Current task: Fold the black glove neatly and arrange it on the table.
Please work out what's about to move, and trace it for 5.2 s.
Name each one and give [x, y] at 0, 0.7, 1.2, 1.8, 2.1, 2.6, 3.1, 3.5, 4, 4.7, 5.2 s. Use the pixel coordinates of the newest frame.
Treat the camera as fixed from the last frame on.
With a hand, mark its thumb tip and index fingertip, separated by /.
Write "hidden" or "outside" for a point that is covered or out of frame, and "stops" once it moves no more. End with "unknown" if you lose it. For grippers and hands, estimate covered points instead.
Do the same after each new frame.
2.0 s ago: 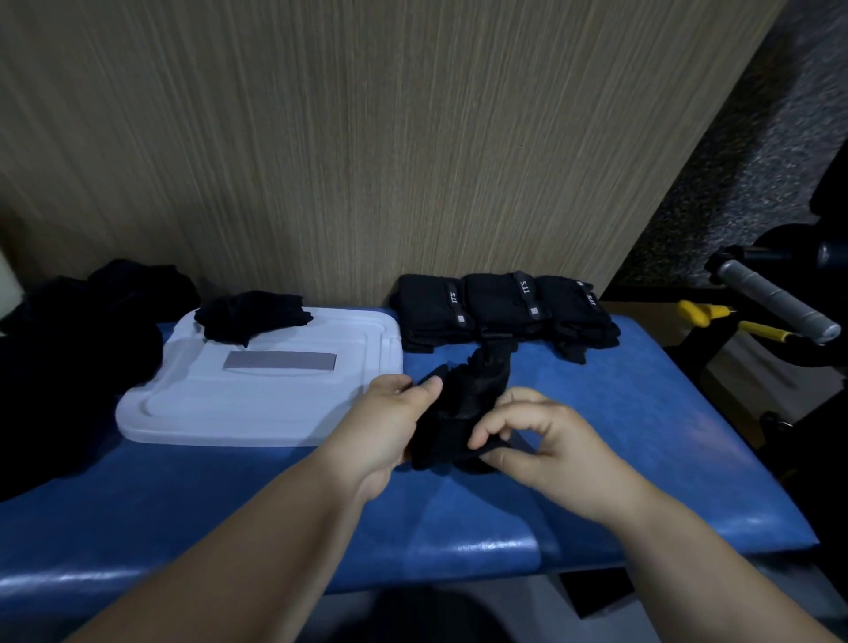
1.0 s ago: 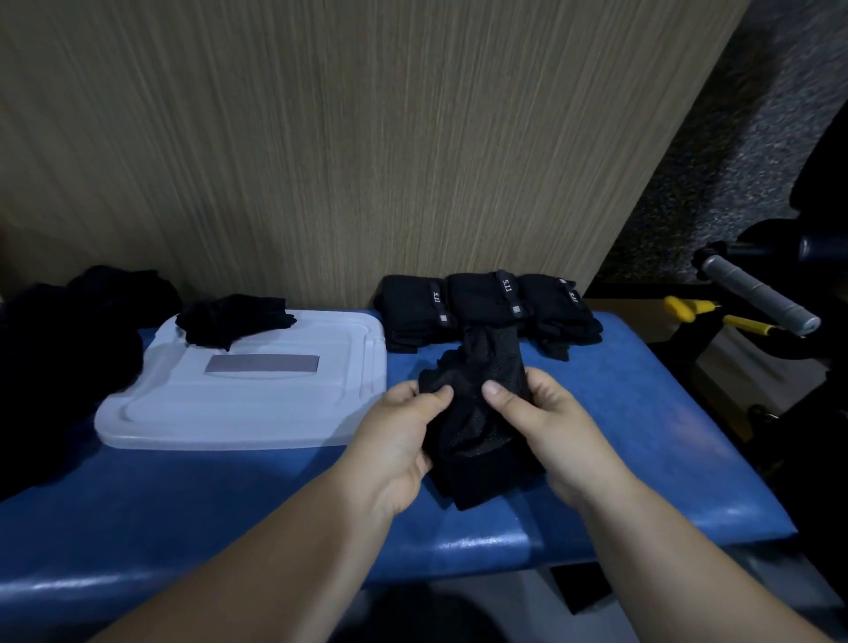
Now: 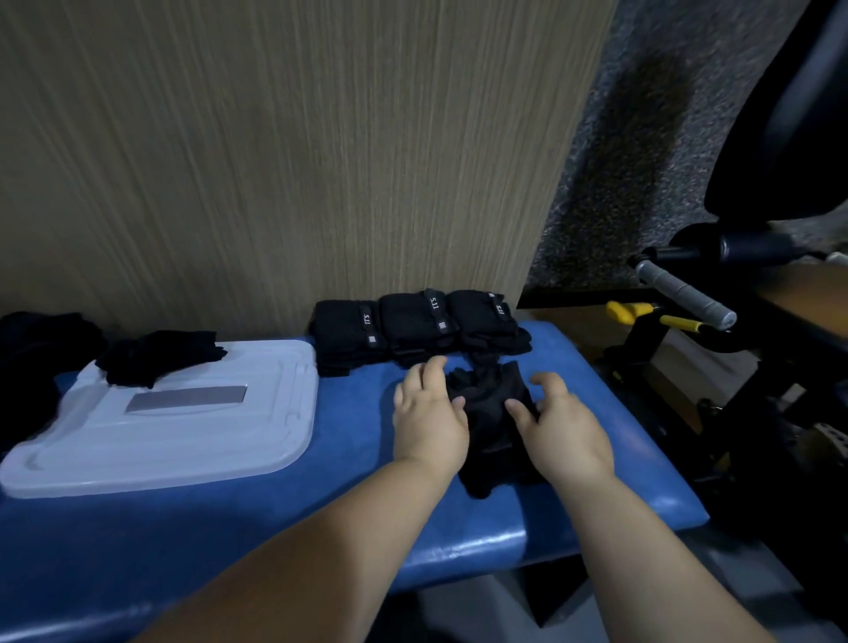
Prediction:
black fingerless glove: [494, 424] [483, 432] [478, 430] [521, 418] stops
black fingerless glove: [156, 357] [156, 357] [156, 357] [156, 357] [156, 357] [146, 366] [247, 400] [341, 433] [365, 429] [368, 431] [377, 419]
left hand: [455, 392]/[440, 352] [477, 425]/[468, 387] [448, 425]/[436, 381] [220, 412]/[221, 393] [142, 411]/[144, 392] [109, 405]/[115, 394] [206, 417]/[229, 371] [309, 458]/[329, 427] [342, 455]/[331, 449] [341, 440]/[328, 441] [351, 416]/[328, 424]
right hand: [513, 395]/[536, 376] [491, 422]/[493, 387] [485, 409]/[482, 382] [306, 428]/[303, 410] [199, 389]/[211, 360] [151, 378]/[160, 355] [256, 414]/[248, 389] [359, 445]/[338, 427] [366, 467]/[378, 413] [359, 456]/[366, 422] [397, 419]/[402, 412]

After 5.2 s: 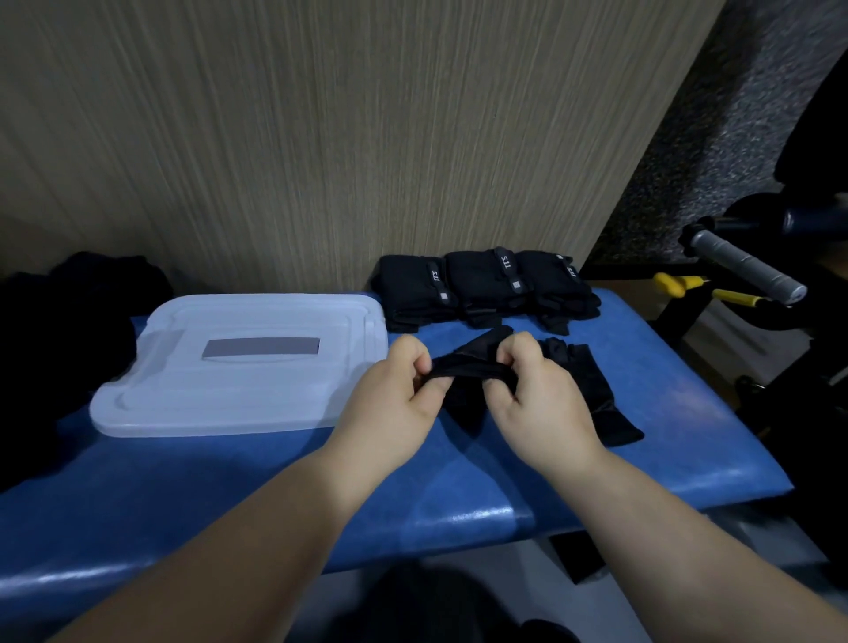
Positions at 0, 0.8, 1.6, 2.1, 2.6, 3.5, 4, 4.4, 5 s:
black fingerless glove: [590, 390] [590, 390] [590, 390] [590, 390] [590, 390] [590, 390] [590, 390] [590, 390] [576, 400]
black fingerless glove: [469, 374] [463, 364] [474, 369] [480, 375] [483, 378] [482, 394] [483, 388] [484, 390] [488, 395]
left hand: [446, 369]/[427, 376] [423, 355]/[406, 340] [417, 368]/[442, 357] [435, 364]/[454, 326] [431, 333]/[452, 330] [453, 374]/[460, 336] [481, 398]/[483, 359] [485, 405]/[484, 362] [484, 408]/[487, 371]
right hand: [491, 374]/[498, 368] [489, 347]/[497, 341] [503, 361]/[482, 320] [503, 361]/[480, 333] [510, 353]/[485, 336] [489, 385]/[494, 346] [490, 410]/[491, 367] [500, 411]/[493, 366] [594, 371]/[623, 362]

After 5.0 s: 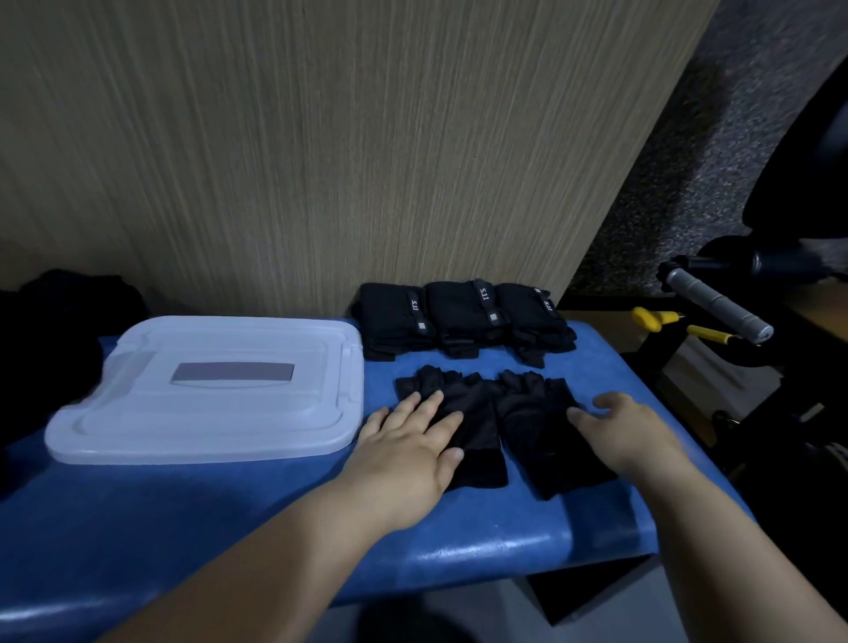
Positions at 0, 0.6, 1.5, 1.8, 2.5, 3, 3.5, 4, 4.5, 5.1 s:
black fingerless glove: [551, 434] [553, 427] [470, 429] [471, 428] [462, 425] [464, 424] [457, 423] [463, 433] [477, 424] [465, 422]
left hand: [455, 441]/[461, 403] [456, 440]/[446, 394] [441, 389]/[427, 389] [444, 407]/[452, 380] [418, 400]/[423, 387] [448, 398]/[458, 370] [446, 441]/[448, 394] [414, 461]/[450, 410] [441, 422]/[444, 421] [425, 404]/[414, 385]
right hand: [566, 405]/[596, 397] [552, 400]/[556, 407] [501, 405]/[511, 409] [489, 410]/[496, 384] [496, 405]/[476, 393] [477, 405]/[467, 374] [466, 433]/[462, 391] [526, 452]/[474, 425] [497, 489]/[475, 420] [479, 411]/[482, 391]

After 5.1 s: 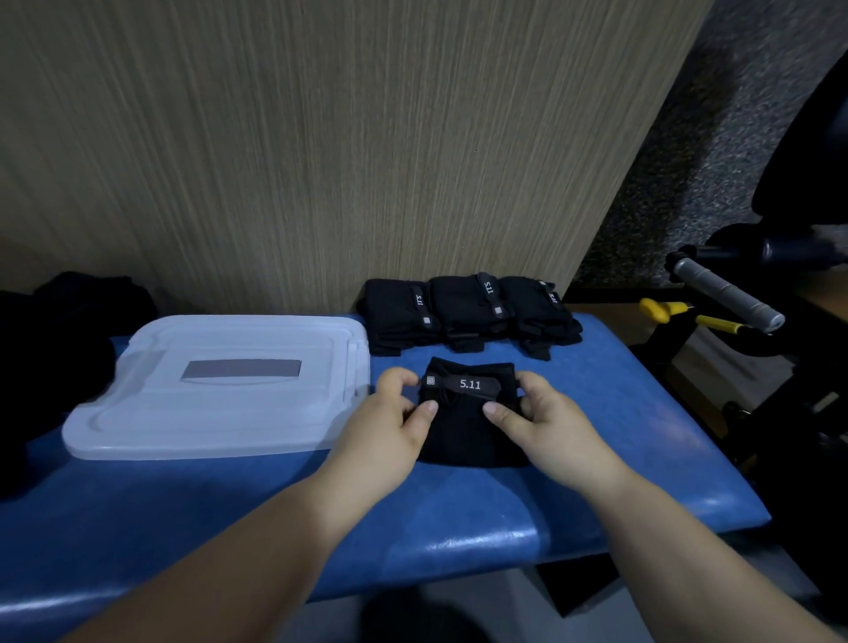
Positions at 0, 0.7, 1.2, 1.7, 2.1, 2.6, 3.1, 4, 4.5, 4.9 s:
black fingerless glove: [470, 414] [465, 426] [466, 439] [452, 413] [439, 363] [418, 284] [407, 294] [402, 301] [402, 291] [402, 291]
black fingerless glove: [470, 422] [465, 432] [466, 444] [452, 419] [439, 369] [417, 291] [407, 300] [402, 308] stops
left hand: [431, 397]/[420, 378] [453, 426]/[457, 382] [440, 413]/[416, 365] [444, 408]/[420, 360] [423, 368]/[416, 321] [390, 276]/[379, 245] [384, 289]/[370, 264] [387, 291]/[380, 268] [322, 313]/[313, 292] [119, 398]/[116, 363]
right hand: [485, 404]/[487, 384] [474, 412]/[461, 373] [480, 421]/[503, 378] [458, 412]/[488, 374] [450, 373]/[472, 337] [421, 288]/[458, 257] [414, 286]/[430, 256] [410, 285]/[414, 265] [369, 292]/[373, 277] [217, 377]/[221, 359]

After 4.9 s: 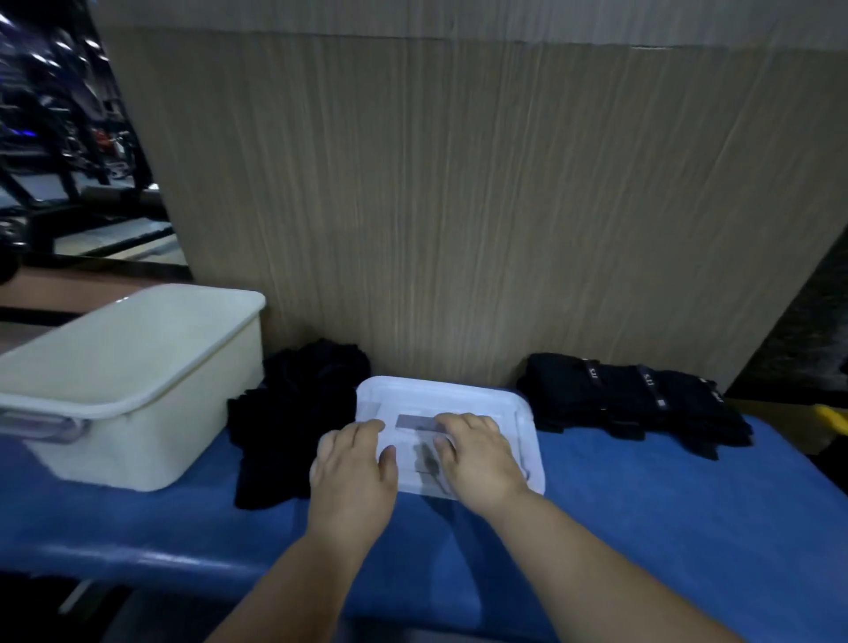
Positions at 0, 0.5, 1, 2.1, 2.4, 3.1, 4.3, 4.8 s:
black fingerless glove: [273, 480] [291, 464] [354, 462] [605, 475] [610, 491] [626, 498] [616, 484] [620, 485]
left hand: [387, 438]/[379, 411] [282, 461]/[251, 444] [344, 462]/[346, 441] [584, 493]/[585, 485] [586, 492]/[581, 491] [623, 516]/[613, 479] [593, 475]/[583, 466] [611, 458]/[610, 476]
right hand: [438, 431]/[434, 417] [319, 458]/[324, 441] [358, 464]/[365, 460] [615, 529]/[638, 517] [625, 506]/[652, 509] [655, 484]/[647, 482] [648, 485]/[651, 470] [649, 517]/[650, 477]

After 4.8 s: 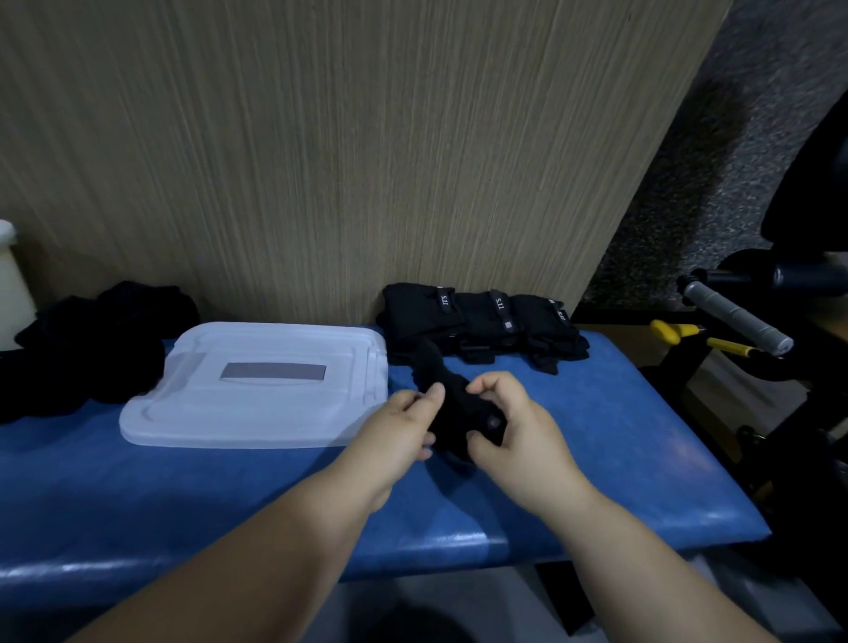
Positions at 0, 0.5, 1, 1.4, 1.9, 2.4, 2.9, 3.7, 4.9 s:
black fingerless glove: [458, 408] [435, 426] [478, 425] [516, 418] [527, 432] [520, 431] [549, 428] stops
black fingerless glove: [37, 383] [37, 383] [37, 383] [37, 383] [37, 383] [37, 383] [37, 383] [37, 383] [293, 388]
left hand: [439, 382]/[443, 400] [420, 383]/[438, 388] [451, 384]/[464, 386] [487, 383]/[488, 381] [530, 407]/[523, 382] [530, 430]/[514, 389] [378, 402]/[368, 381] [100, 389]/[71, 376] [271, 391]/[266, 351]
right hand: [470, 435]/[468, 396] [493, 389]/[495, 407] [513, 391]/[501, 405] [560, 394]/[546, 383] [547, 416]/[547, 383] [544, 430]/[544, 397] [448, 404]/[439, 390] [148, 372]/[165, 340] [283, 384]/[281, 371]

